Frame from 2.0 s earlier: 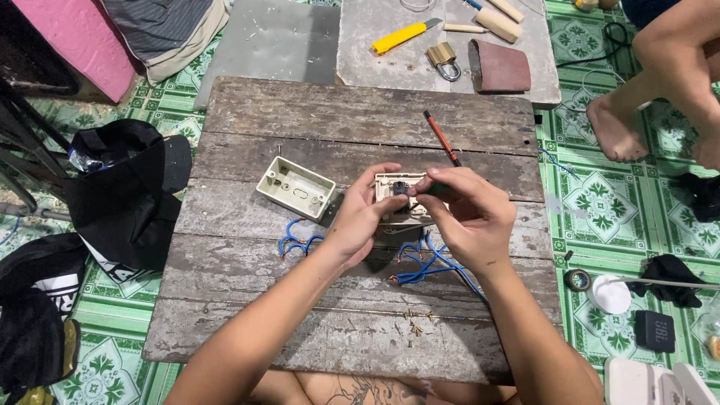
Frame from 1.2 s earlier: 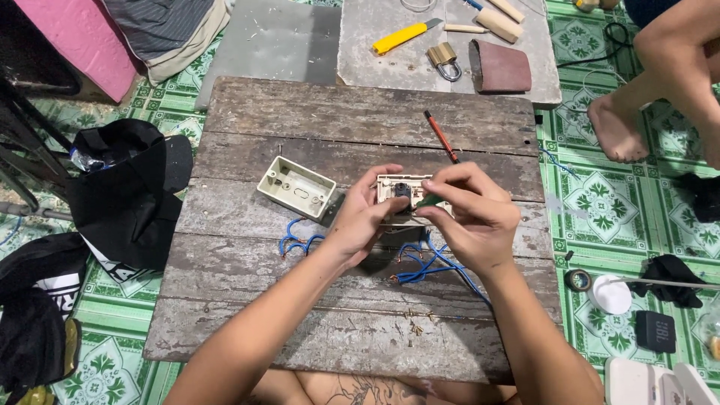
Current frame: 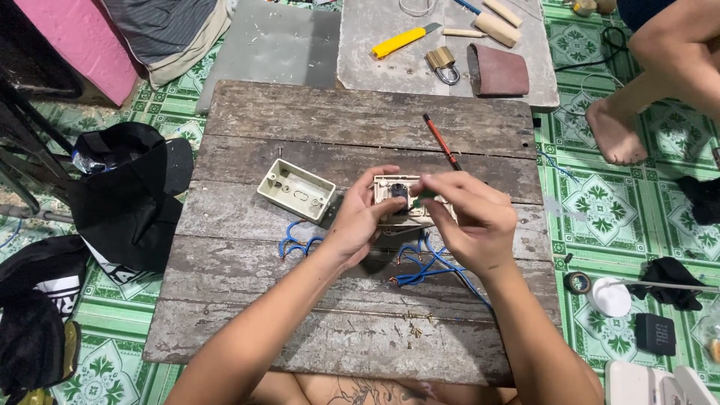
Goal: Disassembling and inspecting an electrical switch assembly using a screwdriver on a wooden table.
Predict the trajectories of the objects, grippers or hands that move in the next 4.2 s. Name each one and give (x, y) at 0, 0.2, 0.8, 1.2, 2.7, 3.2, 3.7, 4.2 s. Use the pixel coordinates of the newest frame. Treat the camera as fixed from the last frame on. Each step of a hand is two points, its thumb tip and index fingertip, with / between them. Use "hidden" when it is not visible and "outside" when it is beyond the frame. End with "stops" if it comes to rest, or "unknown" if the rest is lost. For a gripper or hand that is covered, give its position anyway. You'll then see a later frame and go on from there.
right hand: (418, 197)/(417, 182) (424, 198)/(416, 187) (417, 204)/(415, 186) (410, 204)/(410, 198) (435, 186)/(445, 182) (420, 195)/(427, 187) (425, 187)/(422, 175) (421, 196)/(424, 195)

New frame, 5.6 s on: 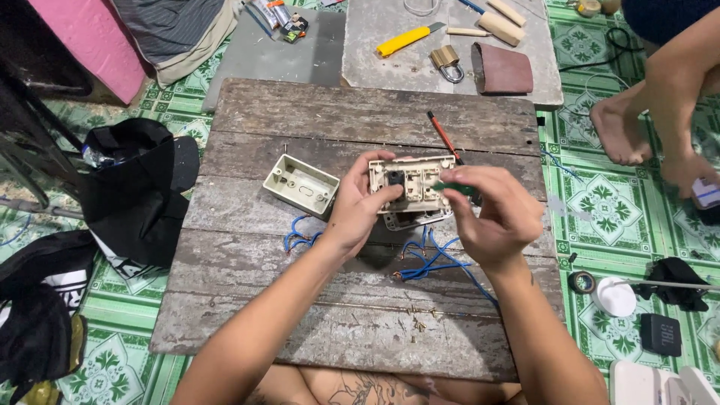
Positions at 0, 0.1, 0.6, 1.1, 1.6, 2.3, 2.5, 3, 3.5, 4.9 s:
cream switch plate with black module: (412, 185) (404, 178) (437, 322) outside outside outside outside (380, 342) (366, 346) (371, 299)
green-handled screwdriver: (447, 187) (480, 187) hidden hidden hidden hidden hidden (471, 293) (445, 248) (471, 243)
left hand: (403, 193)/(394, 157) (394, 180)/(384, 145) (416, 320)/(413, 269) outside/(437, 364) outside/(414, 389) outside/(401, 389) outside/(397, 374) (362, 350)/(373, 320) (341, 353)/(350, 321) (351, 303)/(355, 270)
right hand: (438, 185)/(451, 179) (464, 185)/(470, 177) (433, 365)/(447, 307) outside outside outside outside (473, 297)/(468, 273) (452, 253)/(447, 243) (448, 306)/(433, 298)

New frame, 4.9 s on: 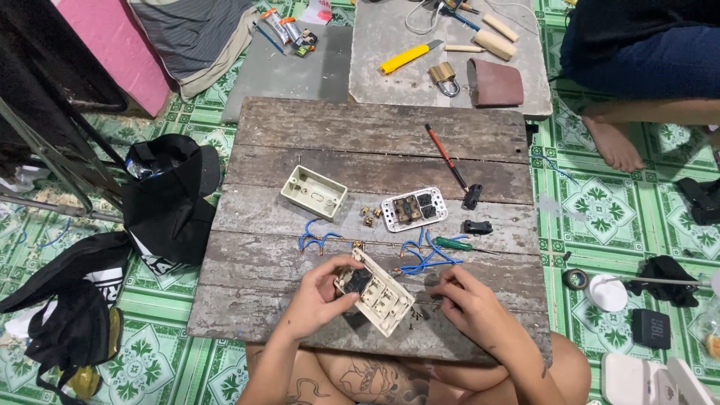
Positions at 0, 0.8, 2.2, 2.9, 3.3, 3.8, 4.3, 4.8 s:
cream switch plate with black module: (376, 292) (426, 217) (420, 200) (420, 204) (421, 203) (422, 205) (422, 221) (429, 247)
left hand: (359, 296)/(362, 268) (412, 215)/(413, 183) (411, 220)/(401, 190) (410, 218)/(399, 188) (411, 215)/(399, 184) (409, 214)/(397, 185) (402, 219)/(399, 191) (412, 237)/(421, 211)
right hand: (444, 300)/(431, 292) (460, 179)/(463, 169) (418, 199)/(415, 198) (415, 209)/(409, 203) (415, 208)/(415, 207) (415, 210)/(416, 207) (458, 262)/(460, 246) (451, 254)/(455, 229)

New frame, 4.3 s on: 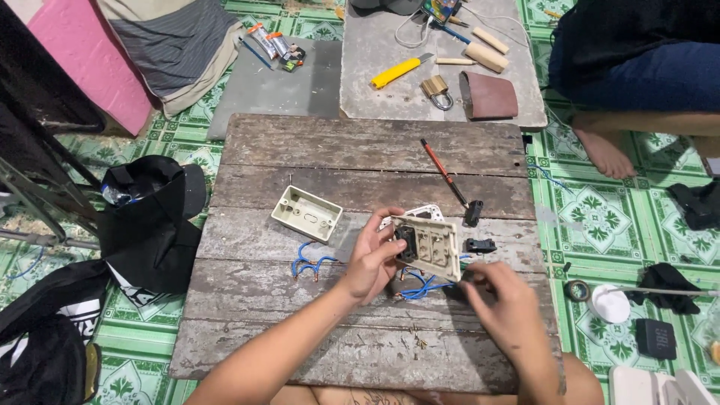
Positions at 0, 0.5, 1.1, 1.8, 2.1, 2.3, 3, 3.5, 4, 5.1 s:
cream switch plate with black module: (426, 246) (436, 275) (439, 292) (435, 298) stops
green-handled screwdriver: hidden hidden (511, 318) (466, 289) (463, 291) (461, 292) (463, 293) (469, 288) (466, 288) (471, 283)
left hand: (405, 245)/(401, 214) (418, 265)/(425, 236) (430, 276)/(433, 251) (431, 277)/(434, 255) (431, 279)/(434, 257) (430, 278)/(434, 258) (432, 281)/(436, 262) (430, 280)/(435, 262) (430, 279)/(433, 259) (429, 277)/(434, 256)
right hand: (465, 288)/(467, 270) (457, 278)/(460, 251) (517, 331)/(573, 323) (474, 298)/(497, 288) (472, 300)/(491, 290) (471, 301)/(488, 293) (473, 304)/(492, 296) (481, 297)/(507, 286) (476, 296)/(491, 286) (491, 292)/(512, 271)

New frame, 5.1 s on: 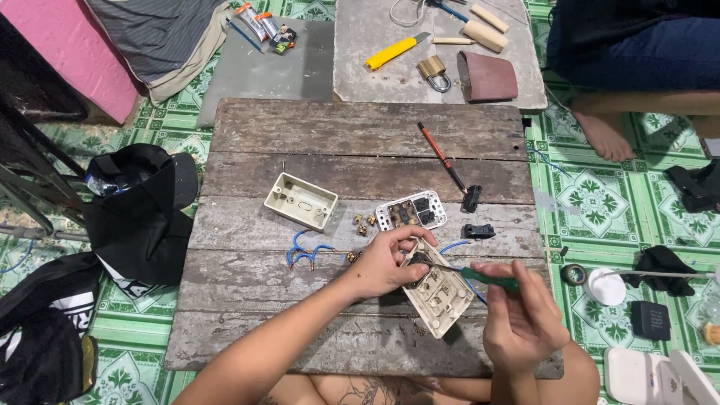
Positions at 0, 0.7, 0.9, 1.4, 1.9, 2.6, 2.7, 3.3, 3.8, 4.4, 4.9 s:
cream switch plate with black module: (435, 290) (436, 287) (439, 289) (441, 286) (433, 267) (345, 340) (335, 344) (348, 343) (348, 343) (345, 355) (340, 358)
green-handled screwdriver: (472, 275) (474, 272) (475, 277) (478, 275) (554, 305) (495, 282) stops
short blue wire: hidden hidden hidden hidden hidden (422, 251) (422, 251) (415, 254) (401, 279) (361, 328) (353, 340)
left hand: (428, 267)/(434, 246) (428, 266)/(431, 243) (432, 271)/(435, 247) (431, 268)/(434, 244) (425, 255)/(423, 225) (339, 346)/(322, 304) (332, 353)/(312, 312) (342, 336)/(332, 313) (341, 336)/(332, 313) (340, 350)/(332, 321) (341, 352)/(349, 340)
right hand: (493, 283)/(516, 261) (498, 284)/(518, 257) (497, 289)/(508, 264) (503, 286)/(522, 262) (586, 311)/(590, 292) (495, 288)/(479, 284) (495, 288)/(478, 283) (420, 259)/(423, 252) (405, 283)/(401, 282) (372, 326)/(367, 325) (365, 337)/(361, 341)

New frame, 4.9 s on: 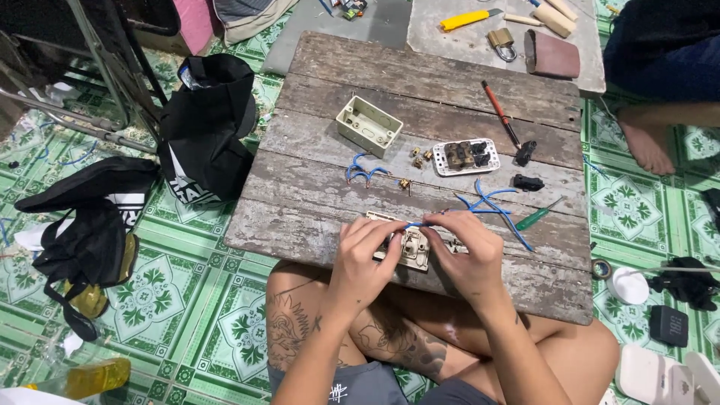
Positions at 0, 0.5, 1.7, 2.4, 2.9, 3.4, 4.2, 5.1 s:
green-handled screwdriver: (537, 216) (537, 216) (537, 216) (537, 216) (537, 216) (537, 216) (565, 241) (430, 250)
short blue wire: (414, 224) (397, 221) (393, 220) (389, 222) (385, 227) (392, 228) stops
left hand: (399, 236)/(408, 226) (381, 231)/(385, 221) (382, 220)/(387, 219) (384, 256)/(386, 221) (385, 240)/(388, 220) (380, 230)/(386, 223) (386, 228)/(391, 218) (385, 227)/(392, 220)
right hand: (423, 225)/(423, 222) (407, 223)/(403, 224) (405, 224)/(401, 222) (398, 228)/(393, 228) (399, 230)/(392, 229) (454, 240)/(437, 236) (561, 245)/(583, 242) (431, 260)/(440, 258)

